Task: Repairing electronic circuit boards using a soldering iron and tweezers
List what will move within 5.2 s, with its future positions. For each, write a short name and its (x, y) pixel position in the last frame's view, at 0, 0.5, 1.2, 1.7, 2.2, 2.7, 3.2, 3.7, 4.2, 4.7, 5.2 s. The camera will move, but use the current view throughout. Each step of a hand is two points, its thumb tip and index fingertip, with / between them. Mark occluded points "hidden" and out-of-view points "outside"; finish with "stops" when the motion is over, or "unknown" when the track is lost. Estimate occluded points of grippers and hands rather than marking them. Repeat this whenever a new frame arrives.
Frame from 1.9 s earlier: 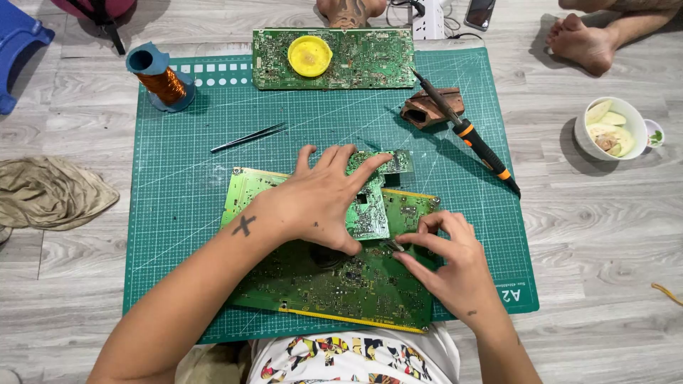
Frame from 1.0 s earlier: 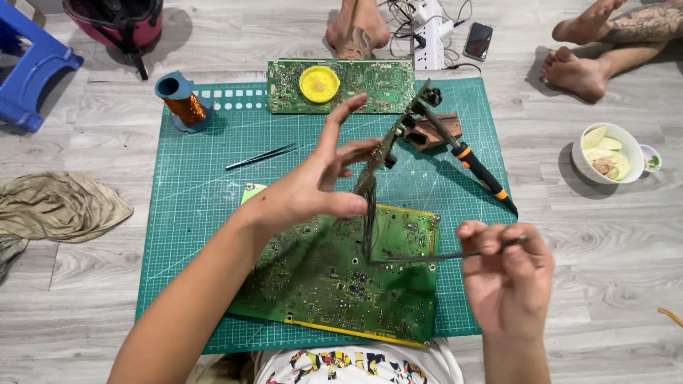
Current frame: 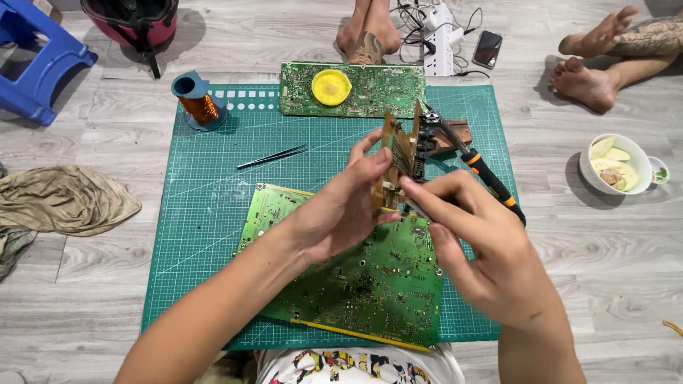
small L-shaped circuit board with cable: (399, 162) (400, 159) (399, 173) (395, 172) (406, 181) (408, 175) (422, 167) (438, 174) (407, 175) (392, 204) (381, 244)
left hand: (384, 157)/(392, 127) (388, 151)/(396, 125) (355, 158)/(418, 160) (355, 176)/(413, 154) (364, 194)/(401, 143) (376, 213)/(383, 112) (444, 261)/(361, 93) (452, 275)/(393, 121) (422, 263)/(355, 108) (385, 283)/(374, 151) (369, 310)/(389, 204)
right hand: (433, 233)/(402, 190) (409, 221)/(409, 200) (429, 208)/(414, 184) (509, 188)/(539, 164) (461, 205)/(474, 220) (408, 230)/(434, 214) (422, 245)/(430, 204) (418, 243)/(423, 197) (410, 256)/(403, 215) (500, 274)/(490, 272) (491, 199)/(502, 185)

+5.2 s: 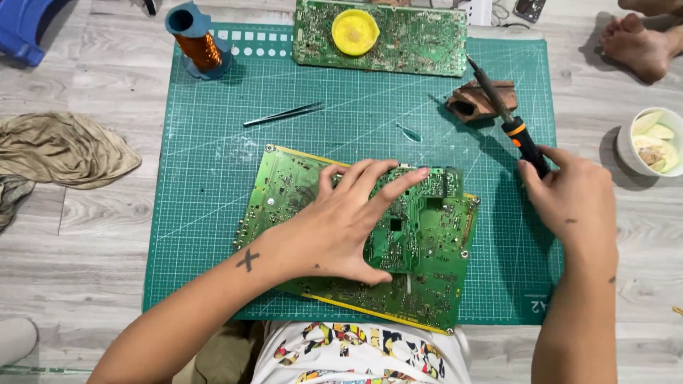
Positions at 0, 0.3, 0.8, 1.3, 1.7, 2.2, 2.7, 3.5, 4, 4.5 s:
black and orange soldering iron: (516, 130) (517, 129) (587, 108) (522, 159) (480, 180) (465, 188) (462, 187) (461, 185) (461, 191) (461, 201)
left hand: (385, 280)/(421, 171) (389, 280)/(425, 175) (360, 214)/(371, 145) (350, 250)/(376, 170) (342, 255)/(362, 147) (353, 294)/(385, 159) (356, 290)/(388, 164) (354, 289)/(388, 166) (355, 289)/(390, 165) (349, 285)/(391, 169)
right hand: (527, 167)/(541, 151) (526, 163)/(539, 154) (630, 140)/(629, 118) (602, 131)/(573, 131) (543, 164)/(524, 167) (525, 172)/(507, 176) (520, 169)/(502, 174) (517, 156)/(508, 168) (518, 172)/(512, 182) (508, 205)/(498, 199)

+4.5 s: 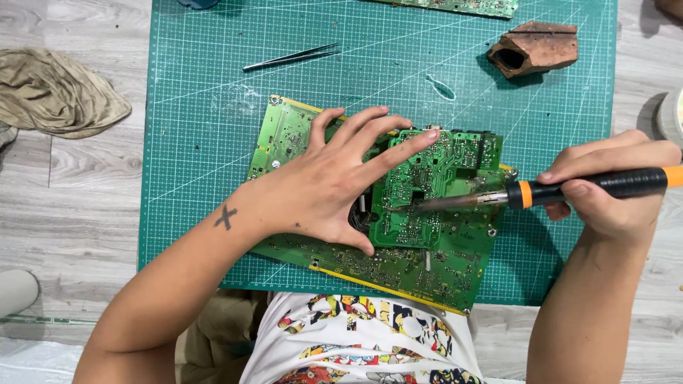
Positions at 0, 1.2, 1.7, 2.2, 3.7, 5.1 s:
black and orange soldering iron: (527, 194) (521, 201) (522, 201) (523, 200) (525, 199) (543, 204)
right hand: (569, 186)/(555, 177) (553, 203)/(541, 189) (556, 201)/(542, 189) (559, 196)/(545, 186) (564, 191)/(552, 179) (617, 190)/(570, 180)

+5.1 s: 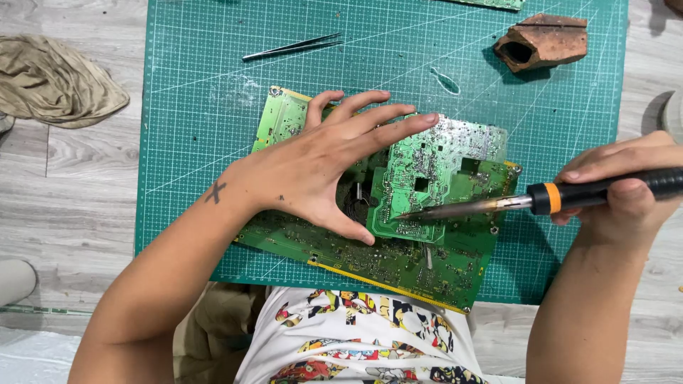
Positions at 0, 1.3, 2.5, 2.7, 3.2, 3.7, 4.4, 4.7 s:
black and orange soldering iron: (550, 198) (541, 191) (534, 194) (535, 196) (535, 195) (532, 193) (534, 193) (530, 189)
left hand: (363, 249)/(421, 124) (359, 253)/(425, 124) (352, 255)/(429, 138) (352, 255)/(430, 138) (348, 260)/(428, 130) (283, 51)/(291, 18) (285, 44)/(289, 29) (279, 45)/(286, 22)
right hand: (628, 185)/(578, 174) (610, 174)/(573, 169) (591, 181)/(562, 173) (587, 183)/(565, 175) (589, 181)/(565, 178) (581, 181)/(560, 176) (573, 185)/(556, 174) (568, 180)/(552, 175)

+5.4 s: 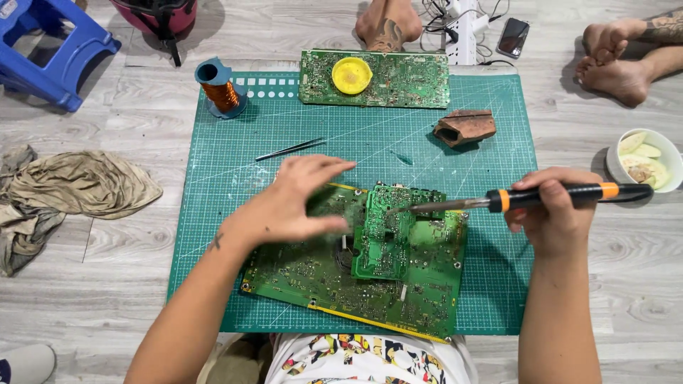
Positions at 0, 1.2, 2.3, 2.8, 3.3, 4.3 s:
small L-shaped circuit board with cable: (391, 227) (387, 207) (377, 143) (378, 139) (389, 125) (383, 125)
black and orange soldering iron: (505, 199) (566, 172) (563, 171) (563, 169) (554, 172) (555, 174)
left hand: (349, 223)/(355, 163) (356, 268)/(389, 148) (344, 223)/(343, 208) (370, 199)/(366, 194) (375, 174)/(373, 177) (333, 188)/(317, 193)
right hand: (546, 182)/(525, 186) (624, 159)/(599, 161) (620, 159)/(594, 166) (624, 157)/(597, 162) (610, 159)/(591, 167) (610, 160)/(586, 168)

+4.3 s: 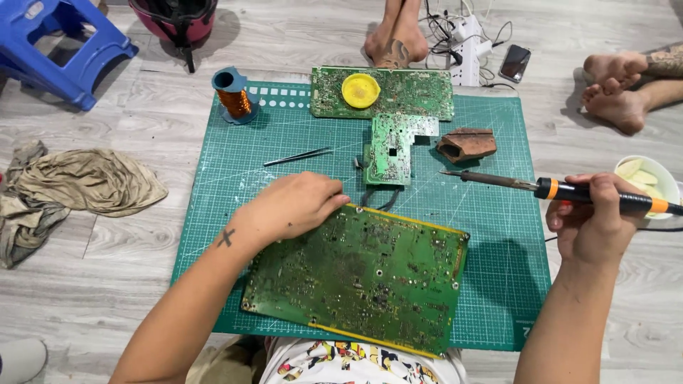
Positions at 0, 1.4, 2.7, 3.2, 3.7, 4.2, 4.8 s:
small L-shaped circuit board with cable: (395, 146) (395, 146) (395, 146) (395, 146) (395, 146) (397, 182) (403, 207)
black and orange soldering iron: (552, 189) (544, 181) (541, 180) (539, 180) (542, 177) (550, 179) (546, 205)
large green circuit board with yellow edges: (355, 272) (238, 183) stops
metal tweezers: (298, 157) hidden hidden (342, 128) (356, 131) (374, 135) (372, 169)
left hand: (343, 196)/(328, 203) (180, 143)/(180, 165) (327, 131)/(330, 120) (334, 140)/(334, 119) (386, 94)/(375, 103) (373, 141)/(371, 145) (415, 163)/(387, 172)
right hand: (602, 176)/(581, 183) (594, 169)/(576, 175) (587, 168)/(570, 173) (587, 167)/(568, 175) (591, 167)/(571, 175) (604, 170)/(567, 168) (603, 194)/(559, 192)

